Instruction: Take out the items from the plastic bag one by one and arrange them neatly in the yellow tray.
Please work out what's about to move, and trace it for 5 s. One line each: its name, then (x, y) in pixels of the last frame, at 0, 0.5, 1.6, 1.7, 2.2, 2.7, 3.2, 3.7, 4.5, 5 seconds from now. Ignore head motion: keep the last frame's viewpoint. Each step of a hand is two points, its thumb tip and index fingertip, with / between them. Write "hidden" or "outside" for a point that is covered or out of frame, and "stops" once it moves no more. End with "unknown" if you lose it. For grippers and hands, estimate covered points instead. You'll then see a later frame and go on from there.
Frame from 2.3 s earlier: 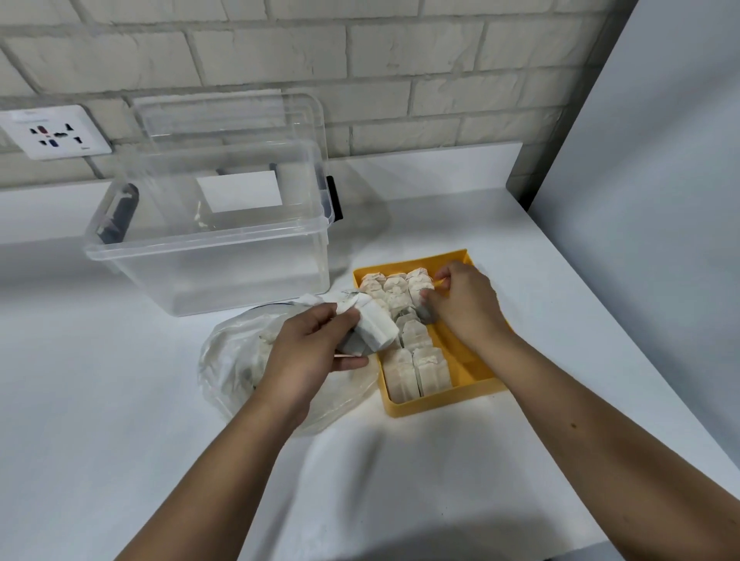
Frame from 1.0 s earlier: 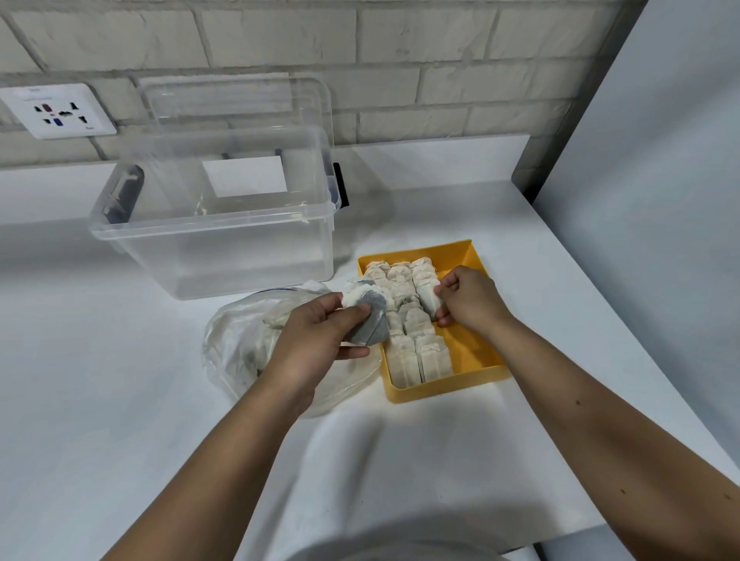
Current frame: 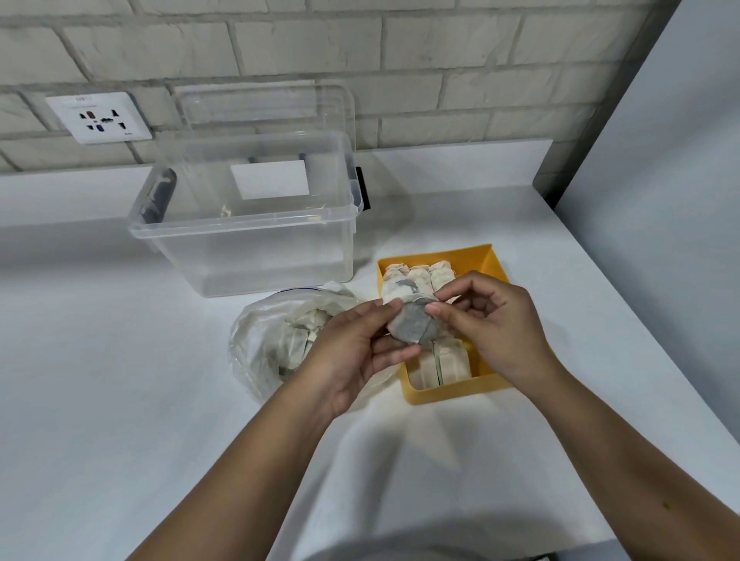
white tea bag: (414, 322) (463, 323) hidden hidden (454, 307) hidden hidden hidden hidden hidden
white tea bag: hidden hidden (415, 323) (415, 323) (475, 274) (459, 316) hidden hidden hidden hidden
small stack of white tea bags: (402, 308) (394, 317) (401, 302) (400, 300) (398, 311) (401, 317) (417, 314) (473, 321) (460, 324) (460, 324)
left hand: (401, 304)/(412, 309) (386, 306)/(393, 312) (401, 312)/(402, 306) (405, 310)/(406, 304) (385, 290)/(393, 300) (393, 314)/(398, 316) (409, 309)/(413, 312) (393, 312)/(400, 309) (306, 324)/(316, 320) (294, 332)/(301, 325)
right hand: (430, 309)/(439, 301) (467, 312)/(472, 310) (425, 299)/(430, 289) (416, 314)/(421, 298) (486, 269)/(490, 270) (466, 305)/(470, 302) (438, 306)/(438, 283) (475, 317)/(482, 317) (454, 296)/(462, 282) (322, 345)/(332, 331)

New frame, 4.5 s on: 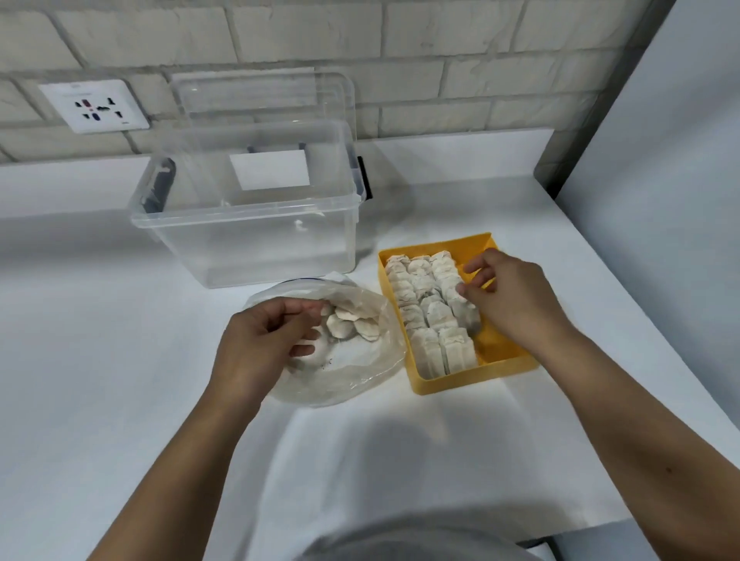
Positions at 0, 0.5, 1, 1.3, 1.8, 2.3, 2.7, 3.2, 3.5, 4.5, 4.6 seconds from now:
white tea bag: hidden hidden hidden (315, 336) (294, 329) (295, 318) (286, 320) (293, 326) hidden hidden hidden
white tea bag: hidden hidden hidden hidden (321, 342) (306, 317) hidden hidden hidden hidden hidden
white tea bag: hidden hidden hidden hidden hidden hidden hidden (335, 358) (321, 341) (290, 334) (290, 333)
left hand: (310, 313)/(320, 309) (298, 321)/(305, 315) (296, 325)/(305, 309) (319, 328)/(320, 333) (292, 321)/(301, 323) (276, 295)/(302, 312) (276, 322)/(287, 314) (284, 321)/(295, 323) (305, 315)/(324, 325) (278, 337)/(282, 343) (278, 336)/(281, 344)
right hand: (458, 285)/(465, 271) (326, 334)/(336, 321) (334, 319)/(338, 320) (324, 319)/(326, 323) (322, 337)/(323, 323) (312, 310)/(322, 311) (340, 347)/(351, 337) (336, 346)/(331, 349) (321, 340)/(315, 310) (358, 341)/(356, 337) (353, 340)/(356, 341)

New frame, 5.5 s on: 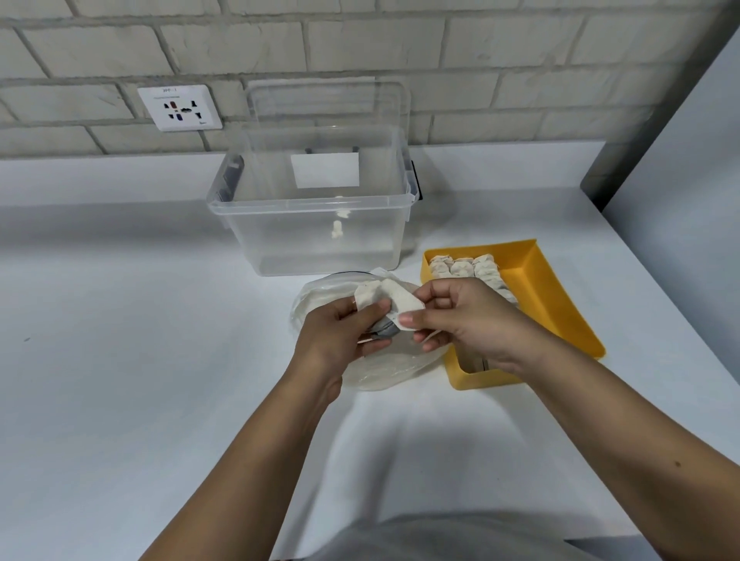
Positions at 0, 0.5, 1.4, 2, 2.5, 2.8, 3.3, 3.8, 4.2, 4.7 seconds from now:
white tea bag: hidden hidden hidden hidden hidden (454, 306) (457, 311) (478, 313) (507, 302) (530, 341)
white tea bag: (373, 309) (428, 295) (447, 303) (451, 309) (459, 300) (533, 288) (518, 335) hidden hidden hidden
white tea bag: (404, 304) (519, 294) (513, 316) (516, 318) (519, 320) (520, 321) hidden hidden hidden hidden
left hand: (387, 303)/(388, 304) (423, 289)/(432, 295) (440, 298)/(446, 306) (446, 294)/(463, 302) (444, 277)/(465, 293) (447, 308)/(456, 309) (448, 309)/(458, 307) (470, 312)/(474, 310) (455, 293)/(469, 301) (457, 311)/(466, 315)
right hand: (398, 316)/(401, 308) (537, 272)/(523, 274) (504, 296)/(508, 285) (455, 304)/(462, 304) (465, 293)/(470, 299) (538, 283)/(546, 280) (526, 321)/(524, 318) (478, 296)/(483, 293) (511, 287)/(516, 286) (530, 326)/(532, 326)

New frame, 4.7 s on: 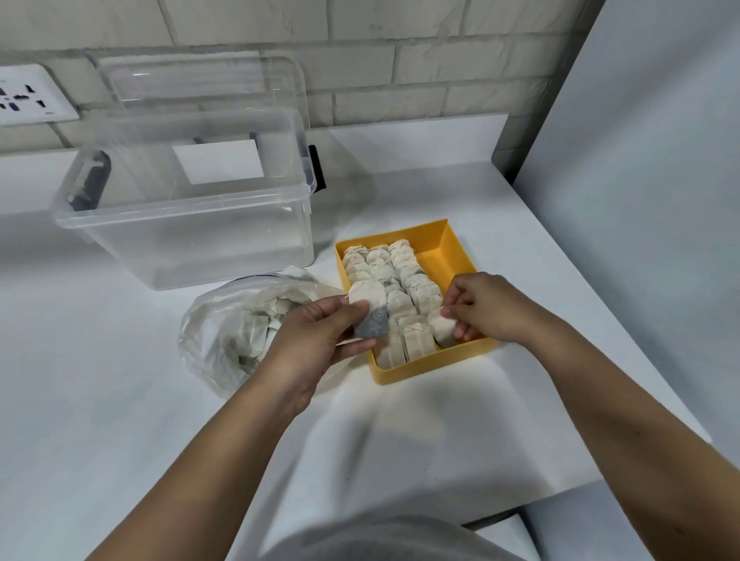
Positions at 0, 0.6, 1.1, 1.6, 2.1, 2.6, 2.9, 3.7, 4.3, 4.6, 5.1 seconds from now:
white tea bag: (369, 309) (375, 311) (445, 291) (443, 326) stops
small stack of white tea bags: hidden hidden hidden hidden hidden hidden hidden hidden (256, 331) (266, 329) (204, 330)
left hand: (365, 307)/(374, 309) (374, 309)/(376, 311) (368, 306)/(375, 303) (338, 310)/(346, 307) (273, 307)/(281, 306) (244, 320)/(251, 326) (237, 326)/(251, 327) (251, 320)/(259, 306) (246, 333)/(249, 323) (249, 324)/(263, 315) (196, 333)/(208, 323)
right hand: (445, 309)/(447, 308) (420, 279)/(426, 275) (456, 287)/(462, 289) (456, 315)/(455, 317) (417, 279)/(423, 272) (276, 333)/(286, 316) (304, 318)/(297, 322) (314, 321)/(306, 308) (307, 309)/(310, 308) (276, 338)/(280, 333) (274, 345)/(281, 309)

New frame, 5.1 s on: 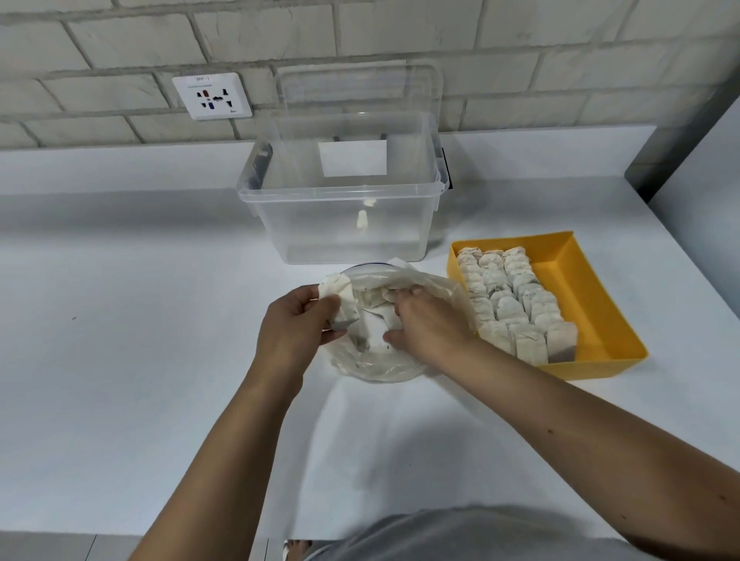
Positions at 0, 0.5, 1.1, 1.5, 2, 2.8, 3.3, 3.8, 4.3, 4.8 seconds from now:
small stack of white tea bags: (339, 301) (349, 309) (331, 307) (332, 308) (371, 325) (361, 322) (362, 322) (364, 316) (362, 321) (357, 321)
left hand: (332, 302)/(342, 296) (336, 307)/(352, 309) (328, 307)/(330, 296) (327, 308)/(334, 299) (360, 320)/(374, 324) (369, 325)/(371, 325) (365, 326)/(369, 327) (357, 317)/(367, 320) (361, 329)/(365, 326) (357, 331)/(355, 332)
right hand: (387, 327)/(394, 296) (394, 309)/(395, 310) (366, 330)/(365, 328) (372, 335)/(376, 343) (412, 308)/(414, 312) (386, 322)/(388, 323) (405, 296)/(392, 291) (406, 283)/(409, 294) (385, 303)/(382, 317) (394, 303)/(399, 295)

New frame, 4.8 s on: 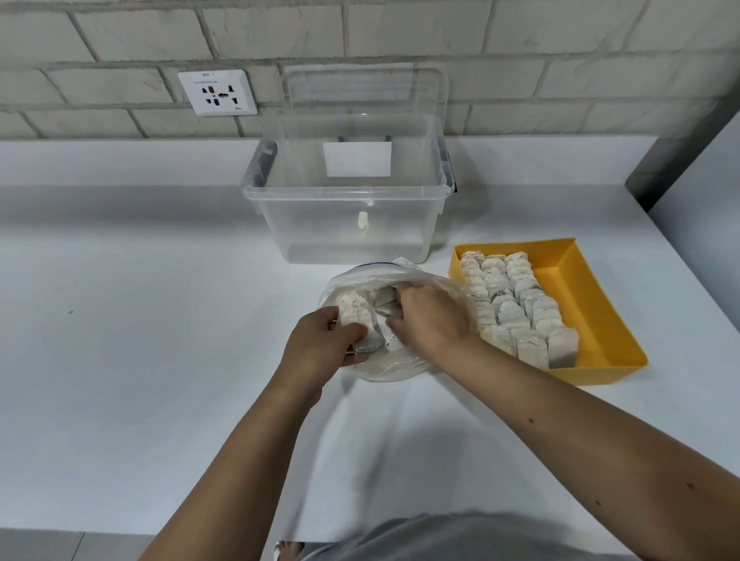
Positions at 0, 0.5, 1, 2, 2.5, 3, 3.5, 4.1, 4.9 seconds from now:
small stack of white tea bags: (360, 322) (358, 319) (406, 311) (462, 324) (484, 342) (507, 327) (499, 317) (512, 304) (506, 307)
white tea bag: hidden hidden hidden hidden hidden hidden (539, 334) (569, 272) (551, 271)
white tea bag: hidden (393, 299) (428, 318) (569, 352) stops
left hand: (359, 332)/(357, 333) (349, 323)/(354, 330) (413, 314)/(419, 306) (461, 317)/(476, 313) (482, 338)/(495, 331) (511, 323)/(521, 319) (505, 293)/(524, 303) (512, 308)/(519, 303) (507, 306)/(514, 300)
right hand: (396, 305)/(401, 297) (414, 300)/(415, 314) (435, 313)/(433, 328) (576, 351)/(586, 346) (585, 344)/(586, 341) (549, 309)/(555, 305) (538, 319)/(551, 312) (576, 252)/(567, 252) (560, 247)/(556, 244)

